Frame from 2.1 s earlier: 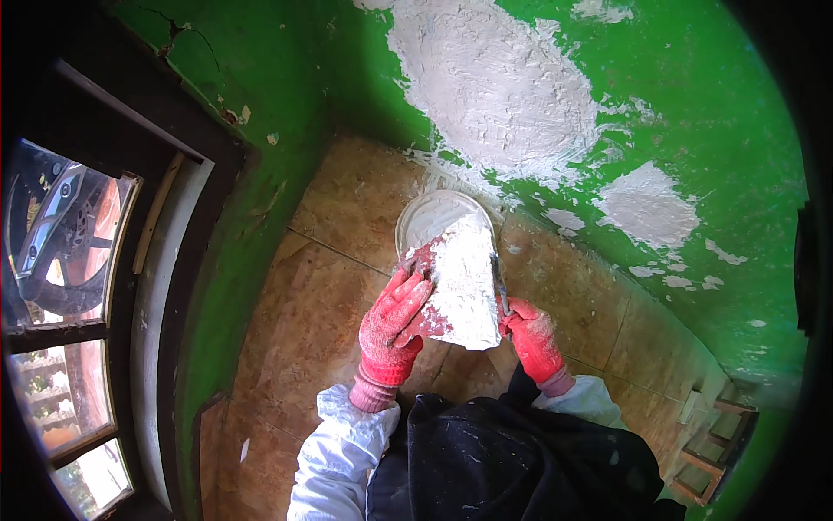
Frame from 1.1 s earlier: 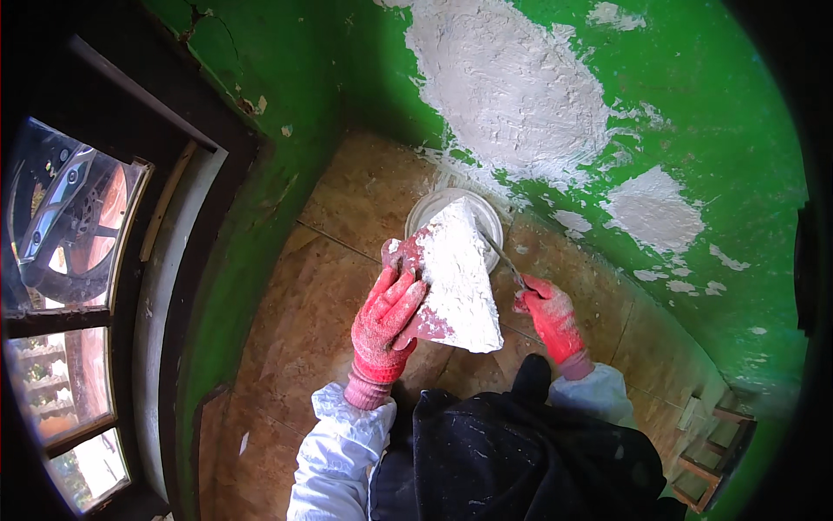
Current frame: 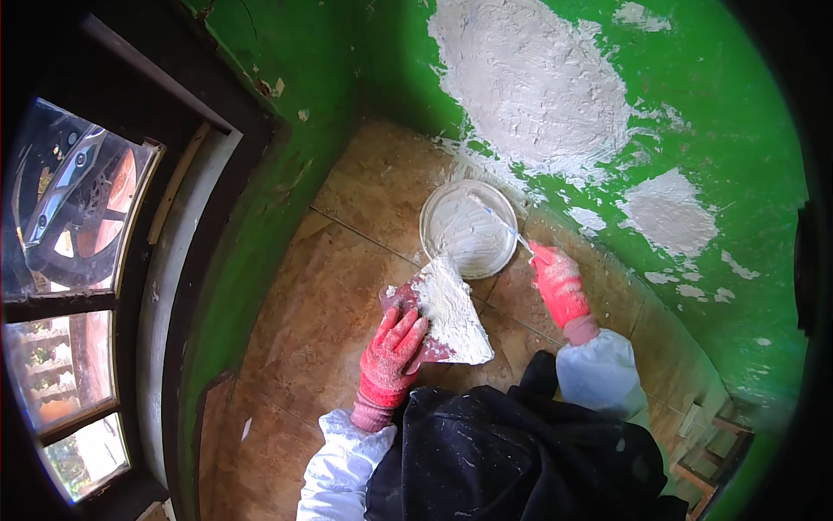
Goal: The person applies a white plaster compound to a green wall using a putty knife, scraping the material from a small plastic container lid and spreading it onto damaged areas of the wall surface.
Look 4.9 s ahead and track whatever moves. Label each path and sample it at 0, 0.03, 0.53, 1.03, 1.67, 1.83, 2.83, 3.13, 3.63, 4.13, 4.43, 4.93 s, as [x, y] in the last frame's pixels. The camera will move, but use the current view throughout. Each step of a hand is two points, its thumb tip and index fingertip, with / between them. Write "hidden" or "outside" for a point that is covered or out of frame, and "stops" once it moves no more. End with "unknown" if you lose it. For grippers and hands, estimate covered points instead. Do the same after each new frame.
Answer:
thin plaster-coated stick: [501, 221] [501, 225] [497, 218] [487, 224] [462, 239] [462, 243] [478, 253] [491, 257] [522, 251] [531, 281] [544, 262] [521, 271]
right hand: [530, 267]/[523, 255] [530, 266]/[525, 253] [528, 259]/[517, 243] [525, 257]/[512, 242] [527, 246]/[507, 235] [533, 246]/[509, 236] [538, 256]/[522, 246] [542, 274]/[531, 264] [551, 293]/[547, 279] [567, 310]/[561, 296] [581, 301]/[576, 286] [565, 293]/[560, 283]

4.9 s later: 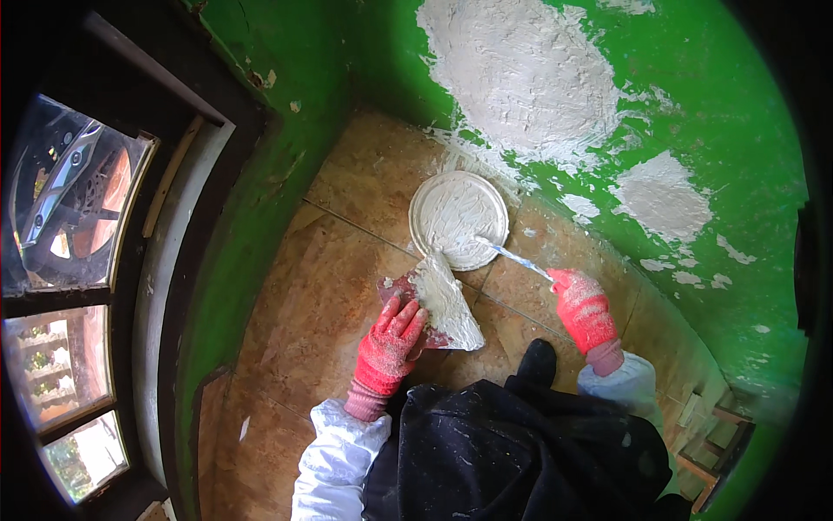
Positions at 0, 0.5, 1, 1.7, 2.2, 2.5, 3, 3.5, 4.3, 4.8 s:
red plastic putty scraper: [435, 305] [433, 307] [433, 298] [442, 288] [469, 277] [490, 271] [498, 243] [491, 170] [543, 30] [552, 54]
thin plaster-coated stick: [515, 258] [503, 250] [477, 262] [498, 265] [535, 274] stops
left hand: [416, 342]/[423, 312] [416, 344]/[423, 313] [411, 338]/[420, 304] [409, 322]/[419, 291] [443, 321]/[450, 286] [468, 322]/[472, 280] [451, 306]/[425, 276] [488, 220]/[485, 233] [541, 173]/[525, 142] [518, 180]/[510, 161]
right hand: [560, 280]/[555, 270] [531, 281]/[525, 264] [524, 292]/[515, 278] [545, 297]/[534, 281] [542, 313]/[545, 290] [487, 319]/[486, 303] [520, 287]/[512, 290] [526, 243]/[543, 189] [561, 92]/[580, 106] [574, 116]/[591, 135]

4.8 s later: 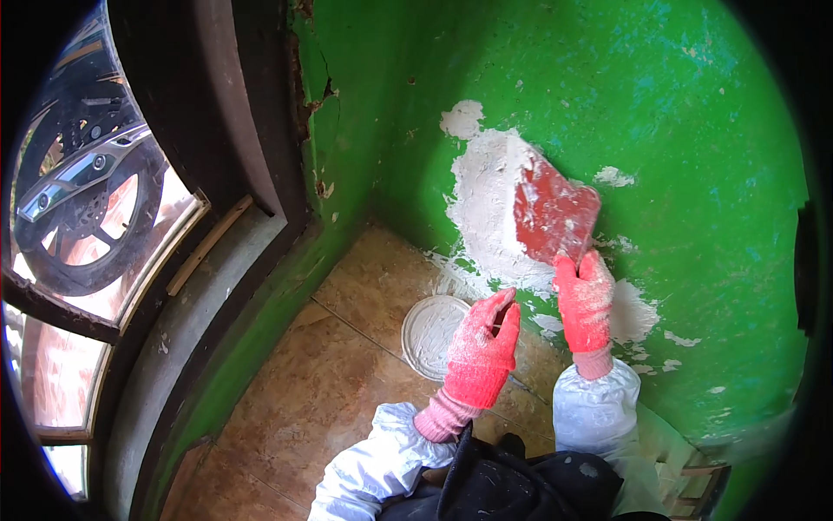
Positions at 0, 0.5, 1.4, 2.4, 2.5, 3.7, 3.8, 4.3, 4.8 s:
red plastic putty scraper: [552, 208] [560, 235] [476, 334] [472, 335] [470, 337] [462, 332] [466, 329] [476, 320] [469, 317]
left hand: [518, 311]/[511, 295] [509, 327]/[503, 311] [436, 396]/[411, 382] [426, 369]/[398, 349] [425, 367]/[395, 346] [410, 341]/[389, 304] stops
right hand: [560, 260]/[570, 274] [557, 280]/[565, 293] [508, 334]/[506, 336] [499, 335]/[497, 340] [501, 332]/[496, 336] [492, 325]/[492, 321] [496, 321]/[494, 321] [502, 316]/[501, 323] [499, 310]/[497, 309]

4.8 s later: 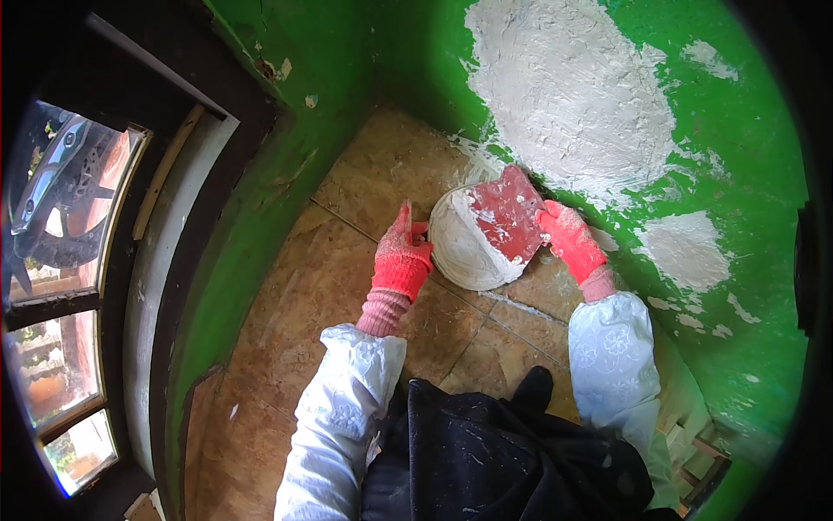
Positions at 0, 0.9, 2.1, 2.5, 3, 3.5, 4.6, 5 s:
red plastic putty scraper: [502, 219] [500, 244] [519, 284] [509, 295] [510, 283] [526, 266] [481, 276] [518, 286]
round white plastic lid: [474, 240] [474, 240] [474, 240] [474, 240] [474, 240] [474, 240] [479, 238] [477, 261]
left hand: [429, 246]/[406, 202] [427, 245]/[402, 207] [424, 239]/[403, 204] [426, 240]/[402, 207] [425, 243]/[403, 211] [427, 242]/[401, 210] [430, 250]/[406, 213] [433, 252]/[432, 229]
right hand: [539, 214]/[537, 211] [537, 236]/[532, 237] [557, 280]/[553, 285] [556, 284]/[552, 285] [543, 287]/[538, 287] [555, 271]/[546, 270] [520, 277]/[512, 279] [556, 287]/[550, 285]

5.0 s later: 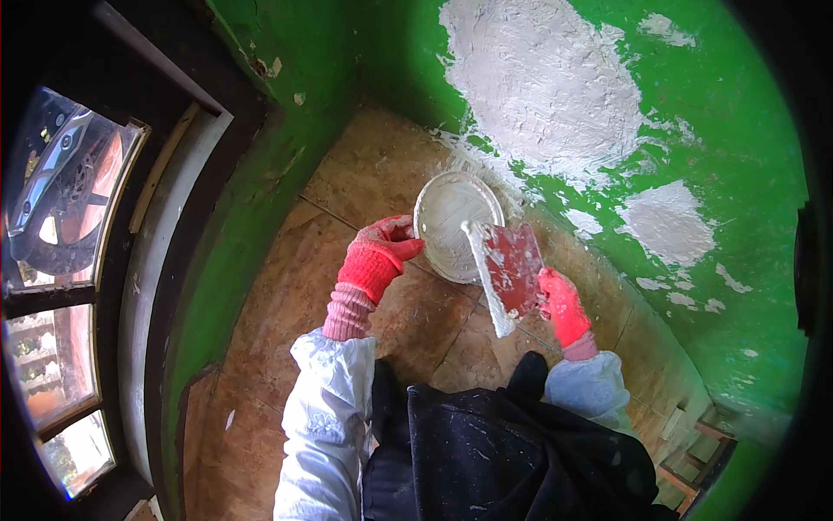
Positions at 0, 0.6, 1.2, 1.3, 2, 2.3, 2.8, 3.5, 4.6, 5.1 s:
red plastic putty scraper: [506, 274] [492, 279] [489, 295] [487, 293] [486, 276] [494, 267] [490, 280] [481, 278] [520, 246] [518, 230]
round white plastic lid: [458, 227] [460, 224] [462, 222] [463, 222] [471, 218] [473, 219] [470, 218] [462, 215] [444, 225] [444, 225]
left hand: [420, 241]/[418, 220] [425, 242]/[427, 221] [429, 241]/[432, 218] [429, 241]/[433, 218] [449, 254]/[450, 228] [453, 255]/[451, 228] [449, 250]/[450, 227] [451, 257]/[447, 232] [471, 313]/[465, 281] [514, 282]/[510, 306]
right hand: [544, 272]/[538, 271] [534, 270]/[528, 271] [526, 286]/[522, 283] [524, 285]/[519, 284] [514, 283]/[507, 280] [523, 280]/[516, 283] [522, 280]/[512, 281] [500, 313]/[503, 289] [532, 282]/[529, 286] [557, 274]/[574, 242]

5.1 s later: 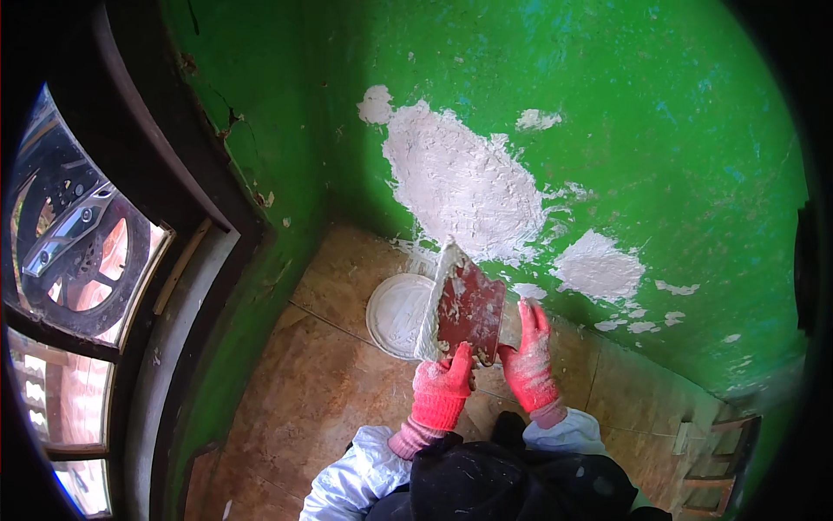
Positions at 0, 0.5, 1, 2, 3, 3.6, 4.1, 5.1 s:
red plastic putty scraper: [466, 309] [501, 250] [533, 237] [512, 217] [511, 206] [519, 185] [560, 238] [486, 325]
left hand: [468, 350]/[470, 371] [502, 339]/[499, 322] [489, 334]/[490, 325] [479, 343]/[483, 336] [488, 338]/[493, 338] [488, 342]/[493, 345] [490, 348]/[492, 345] [520, 371]/[513, 361]
right hand: [508, 338]/[515, 308] [510, 288]/[508, 265] [528, 264]/[537, 250] [528, 231]/[541, 223] [532, 215]/[551, 201] [546, 198]/[565, 202] [568, 262]/[576, 270] [511, 351]/[515, 329]

